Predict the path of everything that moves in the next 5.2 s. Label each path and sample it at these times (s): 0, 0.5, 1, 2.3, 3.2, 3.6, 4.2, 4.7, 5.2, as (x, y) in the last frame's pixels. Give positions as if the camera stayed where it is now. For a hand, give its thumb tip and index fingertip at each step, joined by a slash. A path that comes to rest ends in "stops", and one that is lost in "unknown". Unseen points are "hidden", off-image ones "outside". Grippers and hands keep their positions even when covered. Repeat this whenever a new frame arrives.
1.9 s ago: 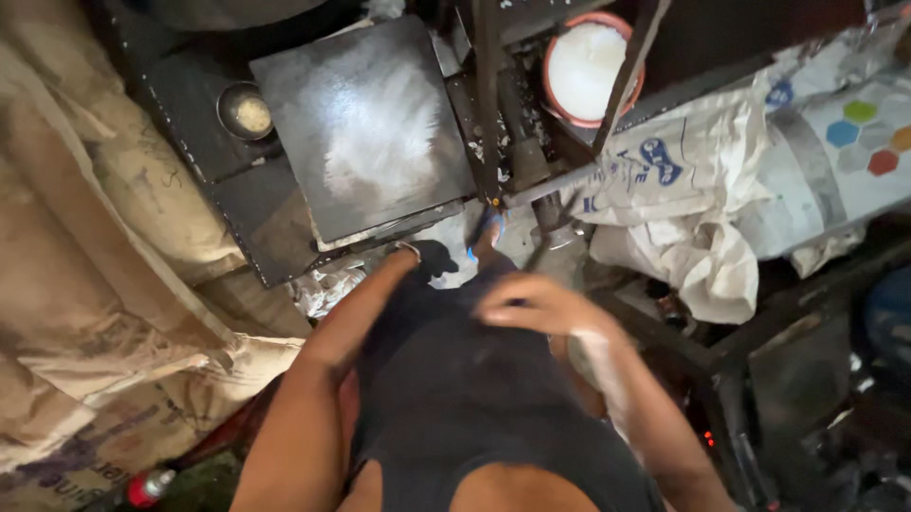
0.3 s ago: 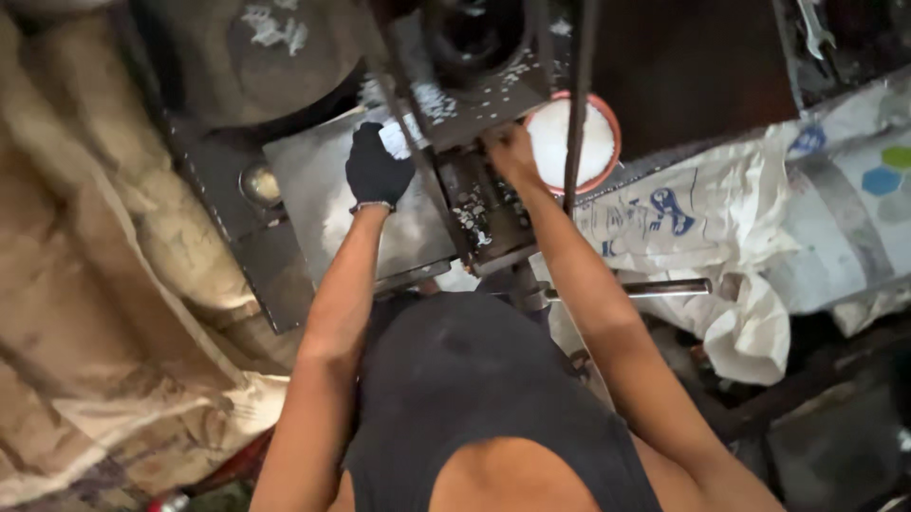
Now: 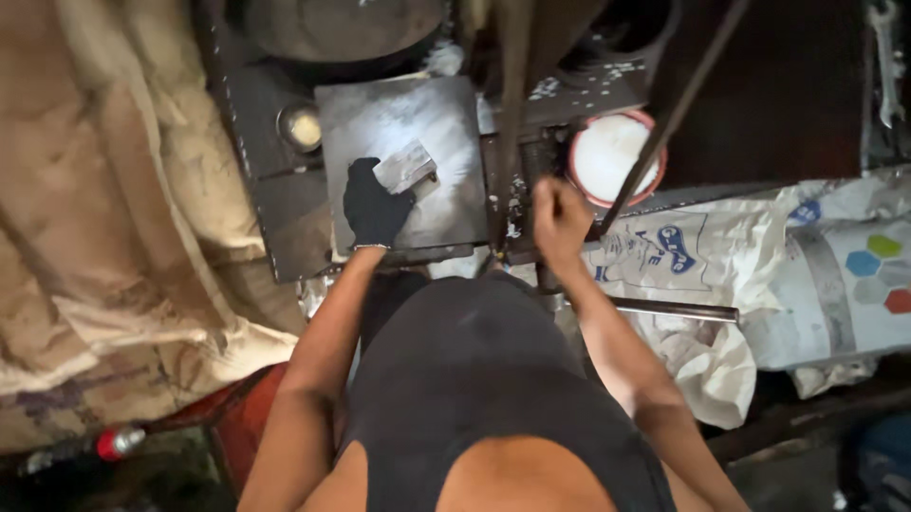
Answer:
metal mold half with pins: (403, 164) (386, 183) (386, 183) (391, 174) (454, 187) (451, 197) (389, 175) (384, 179) (380, 173)
flat metal mold half: (414, 178) (408, 204) (422, 218) hidden hidden hidden hidden hidden hidden
left hand: (411, 187)/(378, 159) (357, 239)/(359, 233) (415, 249)/(400, 217) (408, 211)/(381, 137) (454, 225)/(441, 143) (449, 222)/(445, 160) (390, 191)/(378, 139) (364, 148)/(368, 148) (341, 161)/(349, 152)
right hand: (539, 186)/(539, 182) (382, 221)/(428, 165) (406, 240)/(436, 187) (551, 194)/(556, 192) (556, 198)/(559, 195) (550, 197)/(553, 195) (490, 224)/(491, 217) (403, 189)/(401, 194) (430, 203)/(425, 206)

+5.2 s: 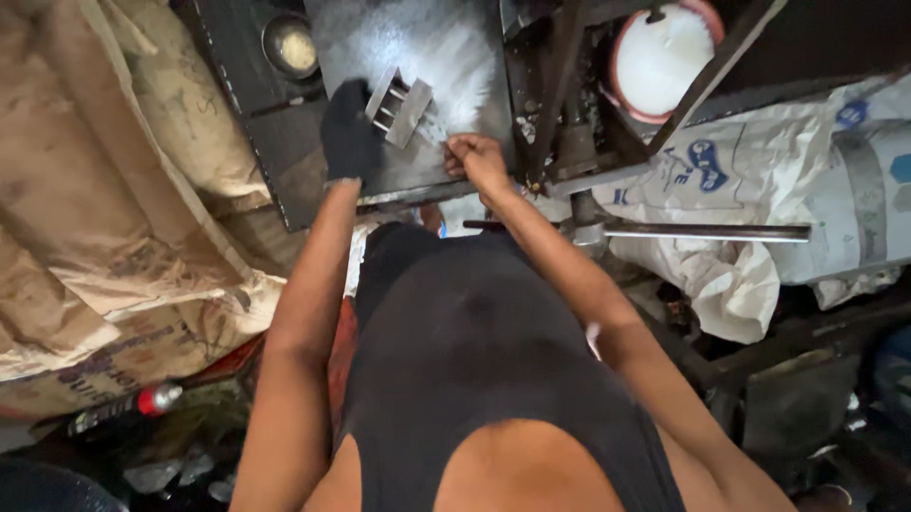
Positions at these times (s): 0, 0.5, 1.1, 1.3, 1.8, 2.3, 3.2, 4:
metal mold half with pins: (401, 110) (392, 119) (371, 121) (363, 119) (416, 118) (416, 118) (381, 106) (502, 8)
flat metal mold half: hidden hidden hidden hidden hidden hidden (408, 118) (508, 28)
white molded plastic piece: (433, 131) (420, 31) hidden hidden hidden hidden hidden hidden
left hand: (355, 98)/(363, 86) (396, 168)/(352, 114) (392, 139)/(354, 111) (382, 144)/(350, 126) (510, 94)/(496, 65) (509, 77)/(501, 56) (386, 128)/(360, 99) (503, 52)/outside
right hand: (453, 141)/(446, 145) (452, 46)/(444, 52) (387, 90)/(370, 81) (387, 107)/(364, 88) (606, 125)/(607, 138) (599, 128)/(603, 135) (402, 127)/(424, 94) (594, 125)/(599, 120)

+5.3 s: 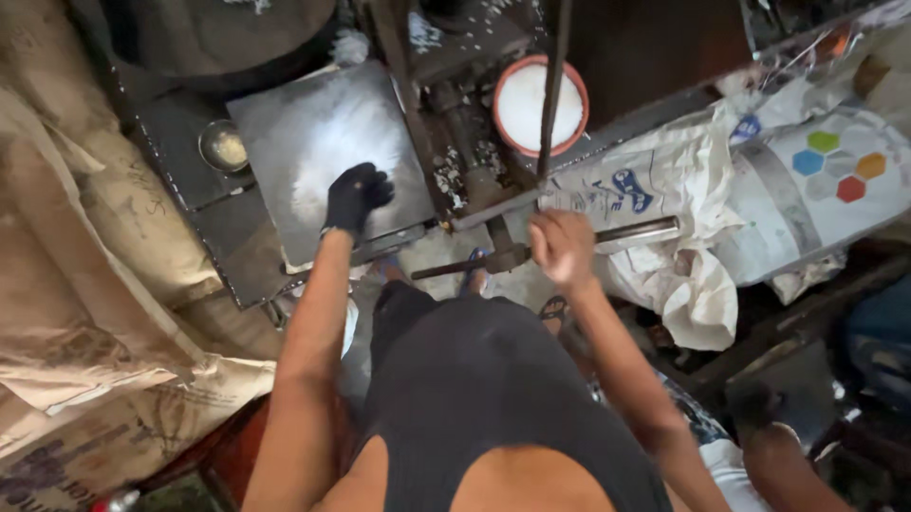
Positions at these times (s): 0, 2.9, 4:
steel crossbar screw handle: (510, 256) (512, 236) (512, 236)
left hand: (368, 172)/(373, 166) (445, 146)/(454, 147) (446, 142)/(453, 140)

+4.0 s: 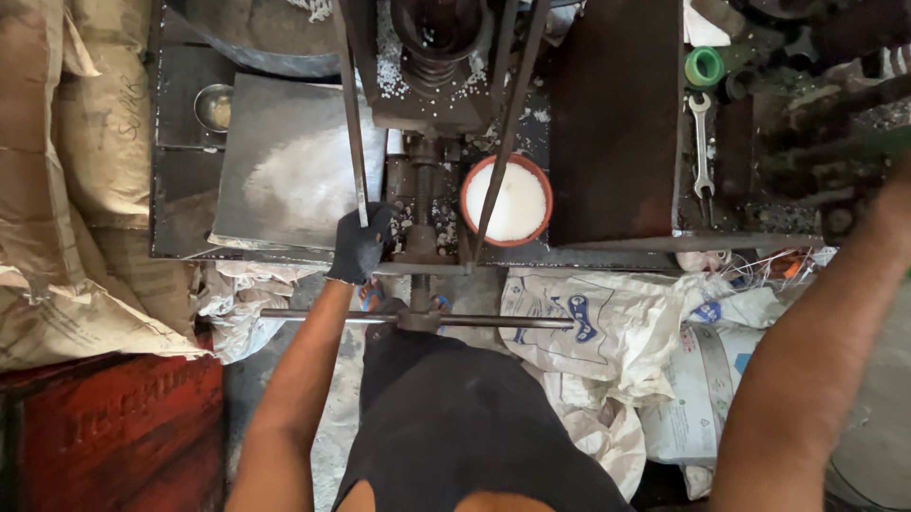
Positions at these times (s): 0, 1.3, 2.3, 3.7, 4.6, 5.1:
steel crossbar screw handle: (419, 319) (420, 326) (433, 334) (424, 332) stops
metal mold half with pins: (397, 142) (397, 142) hidden hidden (292, 181) (287, 183)
flat metal mold half: hidden hidden hidden hidden (295, 195) (287, 213)
left hand: (388, 210)/(396, 211) (335, 336)/(317, 325) (351, 331)/(348, 321) (399, 175)/(395, 151) (290, 204)/(261, 167) (230, 249)/(237, 241)
right hand: (906, 116)/(892, 123) (829, 284)/(855, 280) (621, 354)/(591, 370) (456, 168)/(449, 172) (375, 230)/(375, 227) (260, 224)/(314, 183)

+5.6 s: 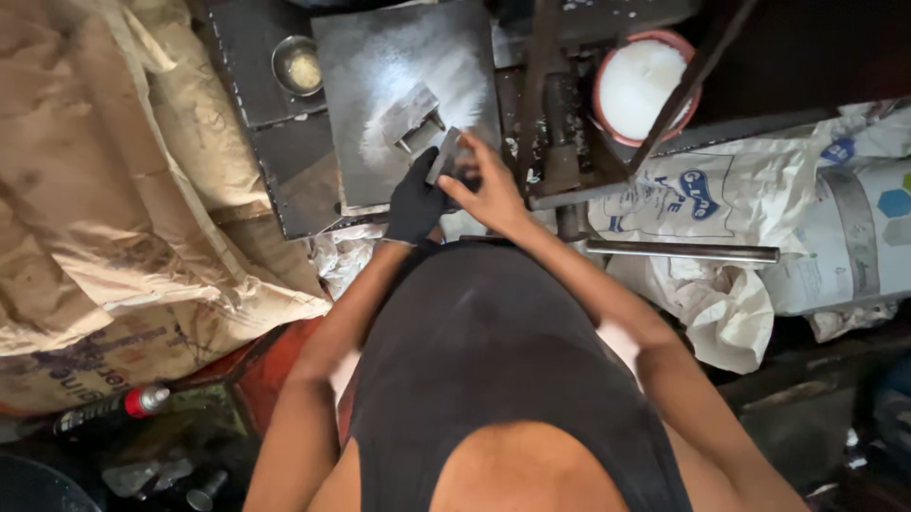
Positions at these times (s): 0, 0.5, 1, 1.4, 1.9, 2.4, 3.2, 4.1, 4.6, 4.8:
metal mold half with pins: (410, 114) (410, 114) (427, 103) (408, 125) (455, 119) (466, 132) (421, 124) (423, 121) (398, 124) (402, 127)
white molded plastic piece: hidden hidden hidden hidden (468, 102) (454, 113) (436, 126) (438, 141) (441, 118) hidden
left hand: (445, 180)/(431, 150) (505, 65)/(501, 43) (466, 53)/(455, 52) (433, 164)/(400, 94) (445, 98)/(460, 73) (475, 161)/(469, 81) (421, 139)/(405, 75) (397, 97)/(394, 84) (374, 154)/(356, 125) (408, 171)/(360, 125)
right hand: (446, 182)/(465, 137) (591, 127)/(595, 123) (590, 126)/(594, 124) (584, 128)/(587, 126) (588, 129)/(593, 125) (590, 129)/(593, 128) (521, 165)/(521, 158) (456, 151)/(450, 154) (458, 116)/(454, 120) (414, 32)/(406, 4)

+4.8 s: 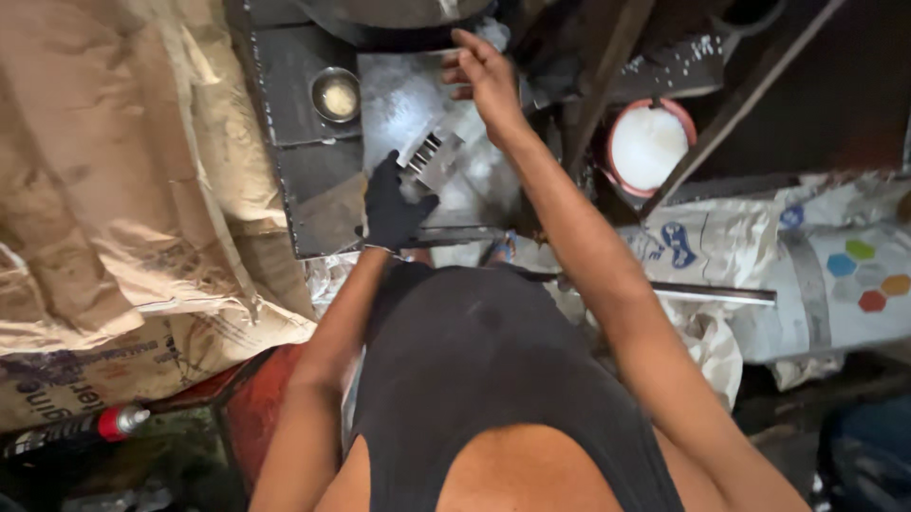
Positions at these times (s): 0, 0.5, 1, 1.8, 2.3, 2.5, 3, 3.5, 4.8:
steel crossbar screw handle: (576, 283) (576, 283) (576, 283) (576, 283) (576, 283) (576, 283) (576, 283) (576, 283) (552, 272)
metal mold half with pins: (431, 159) (422, 157) (434, 158) (434, 158) (427, 150) (431, 142) (464, 120) (540, 77) (525, 97)
flat metal mold half: hidden hidden (490, 178) (487, 160) (454, 174) (448, 154) (470, 133) (543, 92) hidden
left hand: (433, 200)/(393, 154) (430, 174)/(405, 152) (507, 187)/(493, 167) (490, 176)/(479, 157) (406, 163)/(398, 146) (432, 170)/(409, 136) (466, 157)/(449, 112) (536, 107)/(515, 68) (466, 179)/(469, 180)
right hand: (459, 77)/(454, 53) (433, 132)/(426, 122) (583, 192)/(585, 193) (560, 206)/(558, 202) (446, 171)/(466, 146) (440, 160)/(457, 140) (590, 184)/(589, 186) (597, 174)/(599, 182) (610, 255)/(619, 246)

